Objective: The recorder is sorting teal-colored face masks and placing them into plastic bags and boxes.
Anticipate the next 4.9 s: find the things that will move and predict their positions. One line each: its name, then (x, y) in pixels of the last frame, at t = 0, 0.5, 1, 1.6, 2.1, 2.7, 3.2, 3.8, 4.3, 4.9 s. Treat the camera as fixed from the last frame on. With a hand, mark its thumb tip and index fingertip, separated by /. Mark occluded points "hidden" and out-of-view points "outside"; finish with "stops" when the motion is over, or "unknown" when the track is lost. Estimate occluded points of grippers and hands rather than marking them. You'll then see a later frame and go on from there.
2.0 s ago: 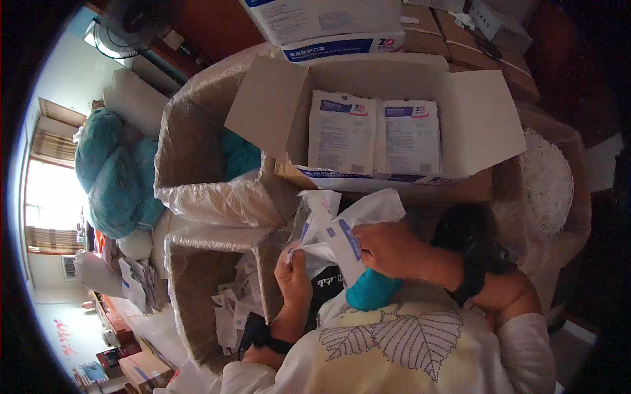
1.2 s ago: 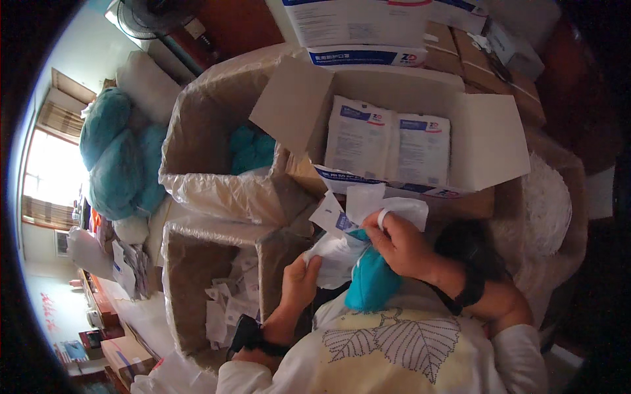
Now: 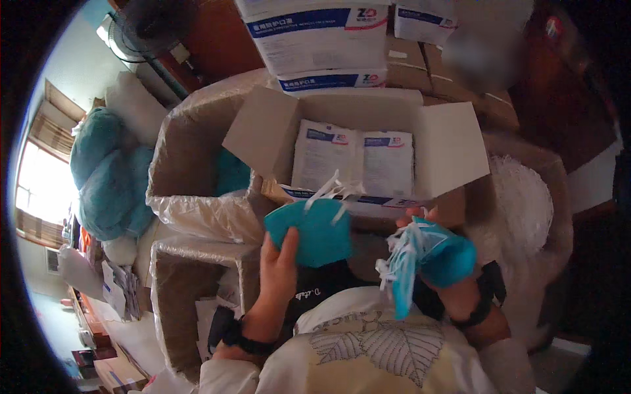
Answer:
stack of teal face masks: (432, 258) (378, 252) (397, 257) (356, 249) (334, 245) (260, 257) (321, 256) (358, 154) (361, 190) (339, 172)
teal face mask: (311, 231) (334, 255) (275, 263) (291, 257) hidden hidden hidden hidden hidden hidden
bundle of white mask straps: hidden hidden hidden hidden hidden (297, 253) (374, 288) (362, 249) (362, 263) (374, 248)
left hand: (291, 231)/(294, 219) (313, 261)/(316, 245) (257, 257)/(264, 255) (279, 254)/(280, 241) (304, 244)/(315, 238) (256, 253)/(257, 233) (307, 270)/(306, 210) (323, 207)/(314, 151) (309, 220)/(314, 166) (363, 237)/(365, 200)
right hand: (438, 213)/(414, 214) (385, 236)/(376, 236) (404, 237)/(401, 240) (396, 215)/(390, 216) (369, 216)/(368, 219) (398, 268)/(402, 260) (343, 253)/(334, 232) (397, 167)/(380, 130) (392, 207)/(382, 159) (378, 176)/(352, 163)

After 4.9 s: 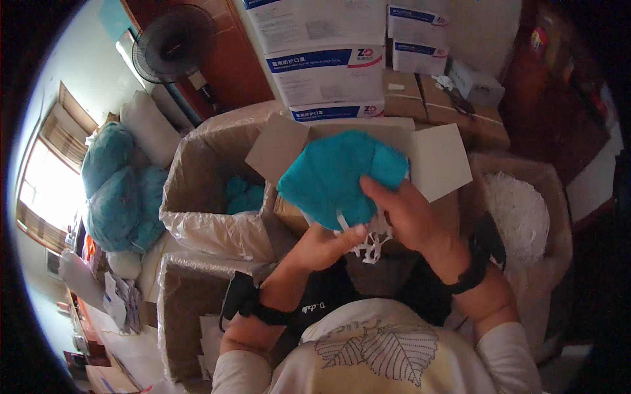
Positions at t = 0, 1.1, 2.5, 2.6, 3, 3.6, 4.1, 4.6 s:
stack of teal face masks: (340, 179) (388, 128) (378, 119) (382, 121) (312, 223) (349, 241) (348, 222) (339, 242)
bundle of white mask straps: (371, 240) (383, 228) (376, 211) (367, 213) (325, 280) (326, 256) (326, 251) (327, 259)
left hand: (361, 231)/(363, 205) (376, 257)/(387, 249) (382, 253)/(388, 244) (361, 257)/(366, 257) (309, 310)/(333, 320) (311, 231)/(324, 237) (312, 229)/(328, 233) (310, 235)/(316, 246)
right hand: (369, 178)/(350, 173) (426, 135)/(407, 124) (408, 121)/(391, 110) (406, 125)/(394, 118) (330, 221)/(322, 220) (346, 266)/(348, 263) (334, 250)/(331, 243) (351, 277)/(355, 283)

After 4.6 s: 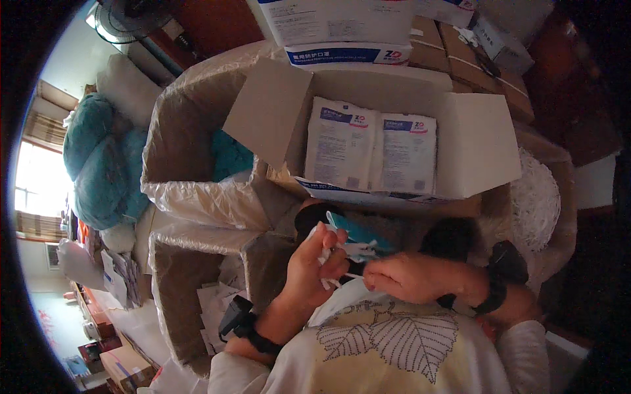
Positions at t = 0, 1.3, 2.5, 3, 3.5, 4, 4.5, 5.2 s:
stack of teal face masks: (355, 236) (340, 218) (340, 220) (358, 276) (360, 279) (346, 222) (328, 217) (343, 220)
bundle of white mask straps: (340, 258) (325, 246) (322, 253) (349, 297) (339, 294) (308, 247) (322, 250) (324, 254)
left hand: (317, 226)/(326, 243) (304, 223)/(325, 231) (299, 228)/(317, 235) (332, 281)/(328, 313) (298, 273)/(306, 301) (278, 217)/(290, 228) (296, 222)/(312, 231) (292, 225)/(317, 232)
right hand: (370, 283)/(372, 284) (331, 249)/(330, 244) (331, 256)/(326, 251) (376, 330)/(382, 323) (421, 312)/(425, 309) (354, 276)/(353, 275) (328, 269)/(328, 252) (327, 262)/(324, 268)

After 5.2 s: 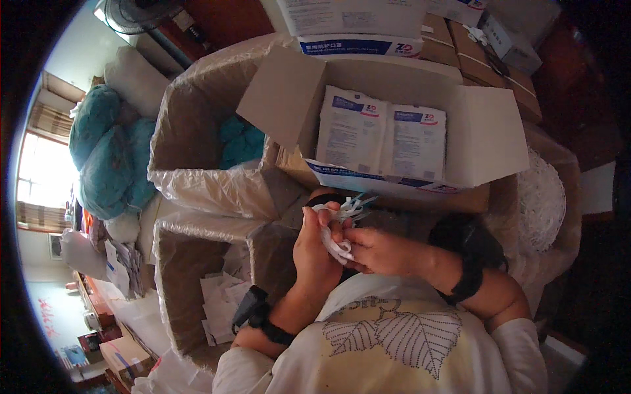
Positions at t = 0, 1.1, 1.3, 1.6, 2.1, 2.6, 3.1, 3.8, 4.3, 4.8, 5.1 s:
stack of teal face masks: (355, 205) (311, 240) (315, 208) (382, 220) (375, 207) (347, 212) (294, 223) (294, 221) (340, 212) (369, 266) (374, 275)
bundle of white mask straps: (335, 238) (280, 232) (303, 228) (326, 226) (330, 224) (332, 228) (335, 225) (329, 230) (329, 229) (356, 289) (363, 302)
left hand: (304, 208)/(329, 216) (256, 204)/(267, 219) (281, 201)/(290, 211) (293, 206)/(315, 220) (296, 205)/(320, 217) (303, 208)/(329, 214) (311, 208)/(337, 210) (303, 213)/(328, 209) (299, 209)/(326, 211) (344, 266)/(337, 305) (351, 282)/(343, 320)
right hand: (338, 247)/(334, 254) (402, 266)/(406, 280) (369, 259)/(368, 269) (330, 247)/(334, 234) (335, 242)/(339, 226) (346, 239)/(346, 228) (354, 233)/(356, 224) (332, 233)/(327, 246) (335, 248)/(333, 257) (388, 322)/(394, 319) (409, 330)/(415, 325)

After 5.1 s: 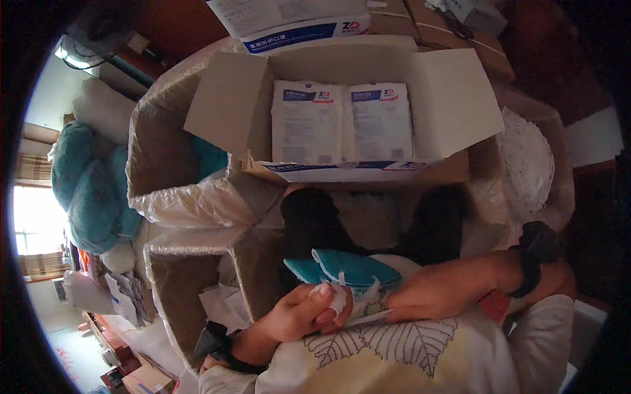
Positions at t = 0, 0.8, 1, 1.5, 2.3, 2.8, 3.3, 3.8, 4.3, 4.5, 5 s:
stack of teal face masks: (347, 271) (330, 215) (335, 224) (351, 213) (349, 261) (353, 272) (347, 267) (342, 281) (287, 281) (299, 295) (342, 275)
bundle of white mask straps: (340, 299) (284, 245) (302, 239) (314, 244) (336, 202) (322, 211) (360, 197) (417, 265) (366, 231) (344, 270) (350, 262)
left hand: (320, 282)/(321, 322) (252, 221)/(266, 227) (267, 213)/(284, 220) (283, 216)/(301, 223) (236, 226)/(268, 216) (335, 235)/(331, 230) (324, 234)/(319, 232) (303, 262)/(309, 264) (288, 244)/(307, 252) (300, 261)/(321, 268) (324, 241)/(325, 216)
right hand: (395, 322)/(404, 315) (368, 232)/(368, 216) (339, 265)/(338, 231) (328, 263)/(328, 250) (357, 238)/(355, 230) (348, 245)/(348, 233) (359, 228)/(354, 216) (452, 279)/(456, 270) (385, 247)/(372, 210) (349, 276)/(325, 249) (357, 260)/(347, 248)

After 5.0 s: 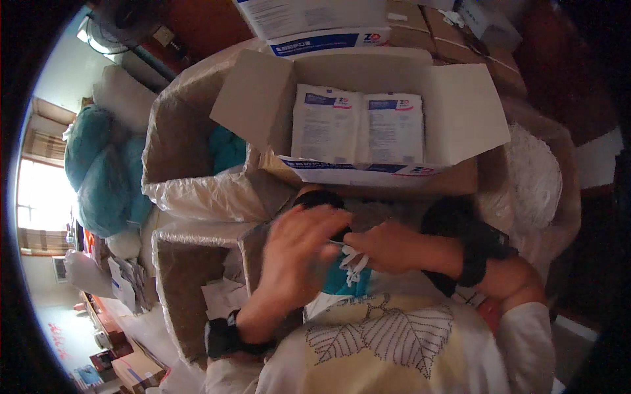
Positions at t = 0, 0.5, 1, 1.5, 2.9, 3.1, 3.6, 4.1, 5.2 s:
stack of teal face masks: (345, 274) (353, 275) (384, 289) (320, 268) (199, 230) (197, 227) hidden hidden hidden
bundle of white mask straps: (353, 262) (374, 238) (430, 279) (514, 213) hidden hidden hidden hidden hidden
left hand: (329, 236)/(332, 214) (348, 246)/(348, 255) (374, 288)/(371, 290) (287, 245)/(309, 248) (202, 198)/(207, 195) (204, 215)/(207, 214) (182, 213)/(187, 212) (199, 221)/(195, 222) (217, 226)/(220, 225)
right hand: (360, 260)/(352, 248) (369, 245)/(363, 226) (410, 288)/(393, 293) (532, 192)/(514, 190) (364, 129)/(374, 133) (365, 130)/(374, 136) (369, 132)/(374, 137) (395, 124)/(392, 129) (477, 127)/(467, 128)

